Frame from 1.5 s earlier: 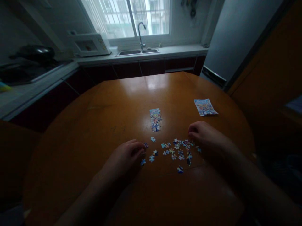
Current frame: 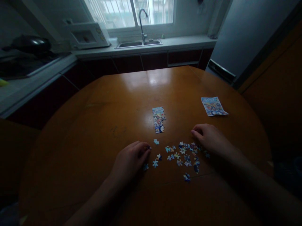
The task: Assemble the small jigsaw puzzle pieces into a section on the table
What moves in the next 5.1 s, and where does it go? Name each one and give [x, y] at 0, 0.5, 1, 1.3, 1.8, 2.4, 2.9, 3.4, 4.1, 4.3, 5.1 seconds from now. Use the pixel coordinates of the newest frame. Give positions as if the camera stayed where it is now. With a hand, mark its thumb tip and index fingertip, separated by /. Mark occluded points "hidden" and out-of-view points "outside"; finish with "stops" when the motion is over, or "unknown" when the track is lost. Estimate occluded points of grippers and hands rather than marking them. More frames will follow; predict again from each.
pinkish blue jigsaw piece: [179, 163] [179, 163] [179, 163] [179, 163] [179, 162] [180, 166] stops
right hand: [192, 132]/[191, 135] [191, 132]/[190, 134] [190, 135]/[188, 136] [185, 147]/[183, 150] [183, 165]/[182, 165] [183, 166]/[184, 170] [181, 165]/[182, 171] [183, 142]/[180, 144] [180, 158]/[178, 156] [180, 158]/[178, 158] [185, 137]/[181, 137]

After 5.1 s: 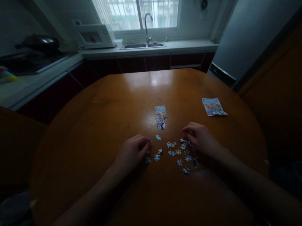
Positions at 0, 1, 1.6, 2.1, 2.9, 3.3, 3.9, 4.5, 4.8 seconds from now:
left hand: [149, 143]/[150, 144] [149, 143]/[150, 144] [147, 141]/[148, 143] [152, 147]/[154, 147] [146, 146]/[148, 149] [147, 151]/[147, 153] [149, 144]/[150, 141] [151, 144]/[150, 145] [150, 143]/[150, 144]
right hand: [185, 134]/[182, 134] [188, 130]/[184, 131] [187, 130]/[184, 131] [187, 130]/[183, 131] [191, 127]/[187, 128] [191, 127]/[187, 128] [190, 127]/[187, 129] [192, 125]/[188, 126] [193, 126]/[189, 127]

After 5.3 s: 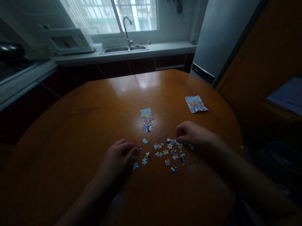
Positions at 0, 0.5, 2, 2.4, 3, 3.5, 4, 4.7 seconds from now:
right hand: [178, 139]/[178, 140] [179, 140]/[180, 140] [182, 137]/[180, 138] [184, 134]/[180, 138] [186, 134]/[184, 139] [183, 126]/[178, 129] [178, 124]/[173, 125] [176, 128]/[171, 129]

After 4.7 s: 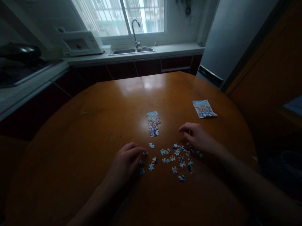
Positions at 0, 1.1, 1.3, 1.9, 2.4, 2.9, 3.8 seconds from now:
left hand: [143, 153]/[146, 154] [143, 152]/[146, 152] [143, 152]/[146, 152] [142, 151]/[145, 151] [137, 149]/[142, 149] [139, 154]/[142, 156] [141, 162]/[140, 164]
right hand: [184, 133]/[178, 134] [178, 142]/[176, 145] [177, 148]/[174, 150] [174, 145]/[172, 149] [187, 126]/[179, 124] [188, 126]/[181, 128] [187, 128]/[181, 130]

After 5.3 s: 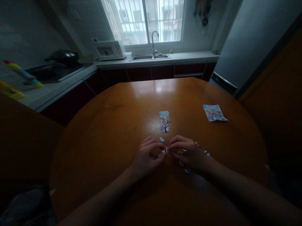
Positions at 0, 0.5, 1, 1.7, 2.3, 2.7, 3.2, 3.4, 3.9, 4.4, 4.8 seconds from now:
small pale multicolored jigsaw piece: [167, 150] [175, 123] [168, 120] stops
left hand: [166, 152]/[165, 150] [159, 132]/[163, 131] [163, 125]/[168, 123] [163, 125]/[169, 125] [162, 125]/[168, 125] [162, 125]/[170, 124] [161, 126]/[170, 124] [162, 125]/[170, 124] [161, 125]/[169, 123] stops
right hand: [171, 153]/[168, 153] [178, 126]/[176, 127] [172, 122]/[170, 124] [170, 124]/[169, 127] [174, 118]/[170, 118] [173, 123]/[170, 125] [173, 122]/[170, 125] [172, 122]/[168, 123] [172, 120]/[168, 121] [172, 121]/[168, 122] [173, 122]/[169, 125]

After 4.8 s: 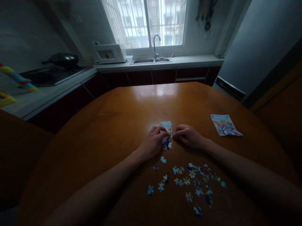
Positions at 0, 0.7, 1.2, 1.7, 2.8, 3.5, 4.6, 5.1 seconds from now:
left hand: [162, 139]/[170, 137] [162, 136]/[169, 137] [161, 137]/[166, 137] [161, 138]/[167, 138] [162, 138]/[167, 137] [168, 143]/[172, 138] [168, 142]/[173, 138] [165, 137]/[169, 132]
right hand: [178, 137]/[173, 140] [180, 135]/[174, 137] [182, 134]/[178, 135] [182, 134]/[177, 136] [179, 135]/[174, 136] [179, 137]/[173, 138] [181, 132]/[174, 133] [195, 146]/[188, 146]

